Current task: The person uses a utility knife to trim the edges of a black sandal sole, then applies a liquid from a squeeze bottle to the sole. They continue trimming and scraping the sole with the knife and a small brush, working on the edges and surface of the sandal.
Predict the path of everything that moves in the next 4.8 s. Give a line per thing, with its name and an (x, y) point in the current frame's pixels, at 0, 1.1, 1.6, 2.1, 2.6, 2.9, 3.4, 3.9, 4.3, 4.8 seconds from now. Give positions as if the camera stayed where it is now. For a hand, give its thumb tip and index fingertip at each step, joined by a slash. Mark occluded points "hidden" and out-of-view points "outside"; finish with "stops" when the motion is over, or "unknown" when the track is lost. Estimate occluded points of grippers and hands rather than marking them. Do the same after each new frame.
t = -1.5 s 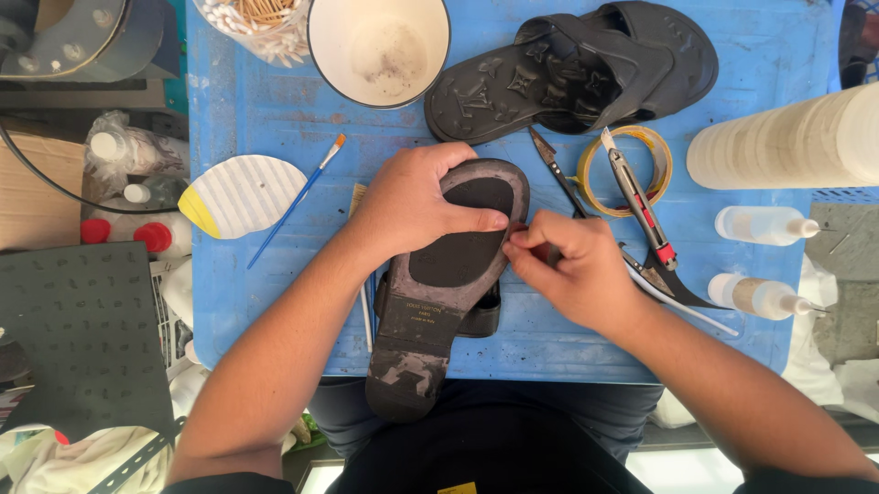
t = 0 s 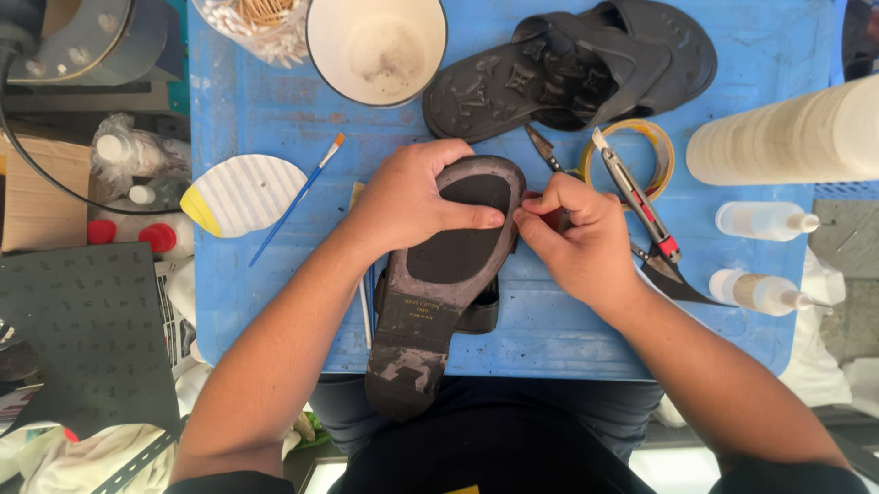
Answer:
small reddish-brown sandpaper piece: (547, 214) (517, 261) (538, 234) (524, 267) (517, 282) (517, 283) (516, 279) (577, 213) (610, 179) (598, 182)
left hand: (497, 223)/(473, 184) (493, 221)/(472, 175) (493, 221)/(472, 180) (493, 220)/(474, 177) (494, 219)/(472, 176) (496, 222)/(474, 170) (498, 220)/(475, 170) (488, 213)/(476, 164) (491, 282)/(504, 155) (507, 218)/(491, 151)
right hand: (521, 216)/(541, 223) (491, 263)/(503, 263) (506, 233)/(523, 240) (494, 266)/(507, 268) (489, 276)/(506, 286) (487, 277)/(506, 285) (489, 273)/(502, 283) (578, 221)/(609, 183) (613, 181)/(646, 162) (601, 184)/(642, 169)

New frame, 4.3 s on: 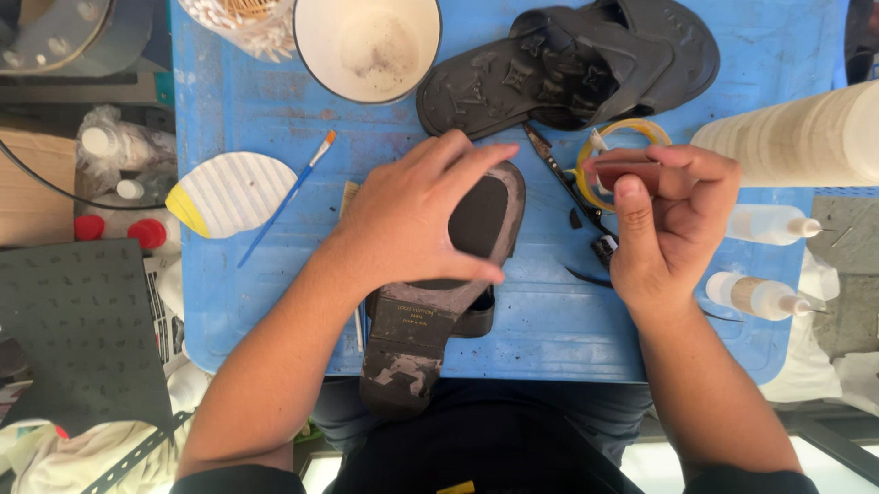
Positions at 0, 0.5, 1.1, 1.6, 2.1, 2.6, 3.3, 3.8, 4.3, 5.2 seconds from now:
black sandal with worn, patched sole: (431, 285) (432, 282) (434, 289) (434, 289) (425, 286) (425, 281) (422, 289) (420, 291) (419, 290) (413, 289)
small reddish-brown sandpaper piece: (622, 176) (610, 179) (538, 193) (433, 169) (436, 195) (429, 185) (425, 175) (421, 167) stops
slim dark metal trimming knife: (573, 192) (573, 192) (573, 192) (554, 148) (594, 183) (595, 213) (575, 227) (572, 236) (573, 231) (565, 248)
red and silver utility knife: (603, 148) (603, 148) (603, 148) (647, 196) (652, 210) (658, 226) stops
left hand: (494, 281)/(511, 149) (513, 215)/(498, 144) (539, 218)/(547, 159) (452, 165)/(446, 153) (494, 198)/(457, 150) (492, 189)/(469, 152) (479, 182)/(444, 164) (478, 179)/(439, 165) stops
right hand: (626, 179)/(661, 159) (612, 180)/(656, 167) (554, 208)/(579, 203) (555, 176)/(558, 142) (596, 178)/(579, 148) (542, 210)/(528, 190) (516, 212)/(517, 204) (513, 218)/(515, 216) (510, 206)/(518, 212) (507, 215)/(515, 219)

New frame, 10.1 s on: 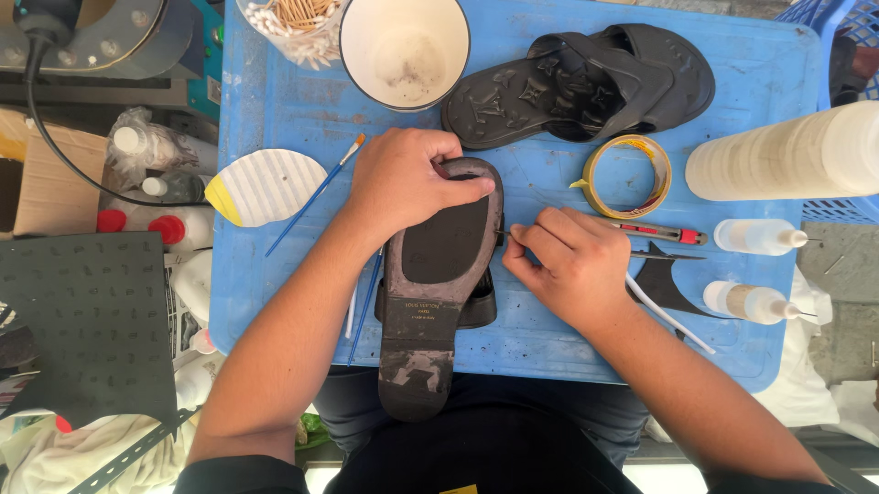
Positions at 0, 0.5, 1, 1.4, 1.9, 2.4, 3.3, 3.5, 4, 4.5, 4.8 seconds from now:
black sandal with worn, patched sole: (433, 285) (433, 287) (434, 286) (432, 288) (430, 287) (430, 279) (442, 282) (441, 284) (438, 295) (369, 281) (318, 315)
small reddish-brown sandpaper piece: (439, 169) (440, 171) (438, 172) (439, 174) (436, 174) (437, 181) hidden hidden hidden hidden (389, 253)
slim dark metal trimming knife: (584, 244) (583, 246) (580, 246) (581, 239) (582, 248) (582, 232) (606, 230) (599, 231) (613, 221) (608, 224) (597, 228)
left hand: (489, 188)/(448, 180) (487, 190)/(443, 183) (487, 190)/(444, 184) (488, 190)/(442, 186) (485, 190)/(455, 175) (481, 190)/(484, 160) (497, 191)/(467, 194) (496, 195)/(433, 174) (513, 267)/(442, 171) (452, 303)/(477, 177) (568, 441)/(596, 346)
right hand: (516, 233)/(524, 234) (515, 235)/(524, 238) (515, 238)/(521, 239) (515, 230)/(526, 231) (517, 245)/(528, 242) (525, 230)/(530, 219) (547, 211)/(555, 199) (547, 215)/(551, 205) (563, 195)/(570, 186) (571, 200)/(580, 192) (565, 211)/(571, 199)

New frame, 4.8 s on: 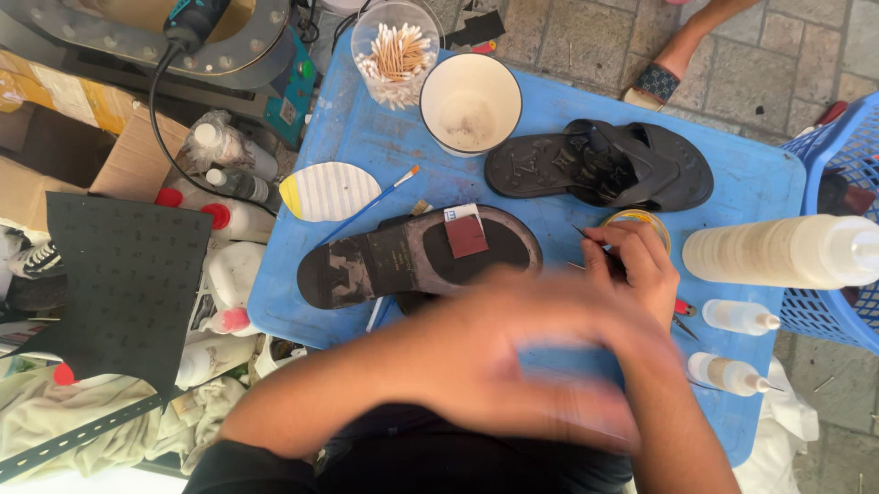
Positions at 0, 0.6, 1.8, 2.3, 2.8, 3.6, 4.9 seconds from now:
black sandal with worn, patched sole: (419, 257) (419, 257) (419, 257) (419, 257) (419, 257) (439, 234) (430, 243)
left hand: (573, 398)/(607, 318) (548, 402)/(566, 328) (377, 263)/(363, 189) (411, 248)/(410, 185) (491, 279)/(502, 205) (517, 295)/(553, 197) (525, 260)/(532, 187)
right hand: (589, 243)/(596, 233) (587, 242)/(593, 234) (801, 289)/(816, 263) unknown

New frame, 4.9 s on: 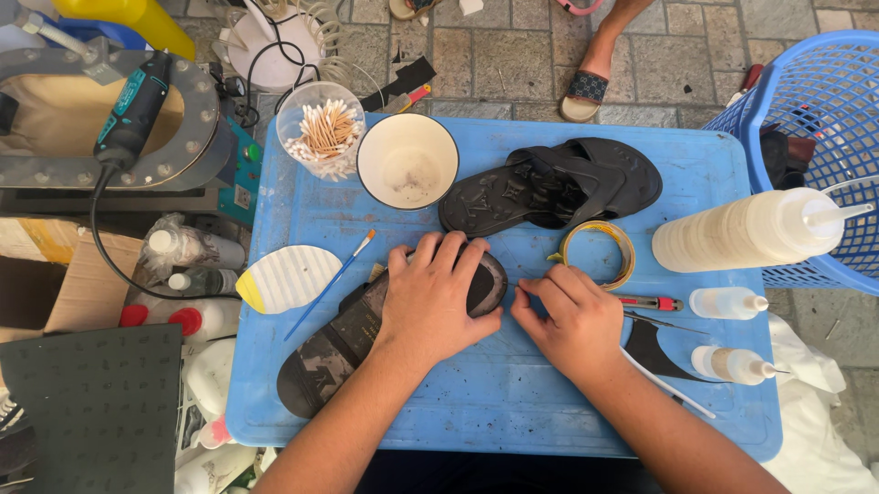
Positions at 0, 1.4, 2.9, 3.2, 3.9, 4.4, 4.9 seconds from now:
black sandal with worn, patched sole: (394, 329) (410, 318) (419, 319) stops
left hand: (496, 316)/(480, 244) (501, 285)/(463, 215) (505, 303)/(481, 234) stops
right hand: (521, 291)/(530, 288) (539, 265)/(546, 259) (522, 279)/(533, 280) stops

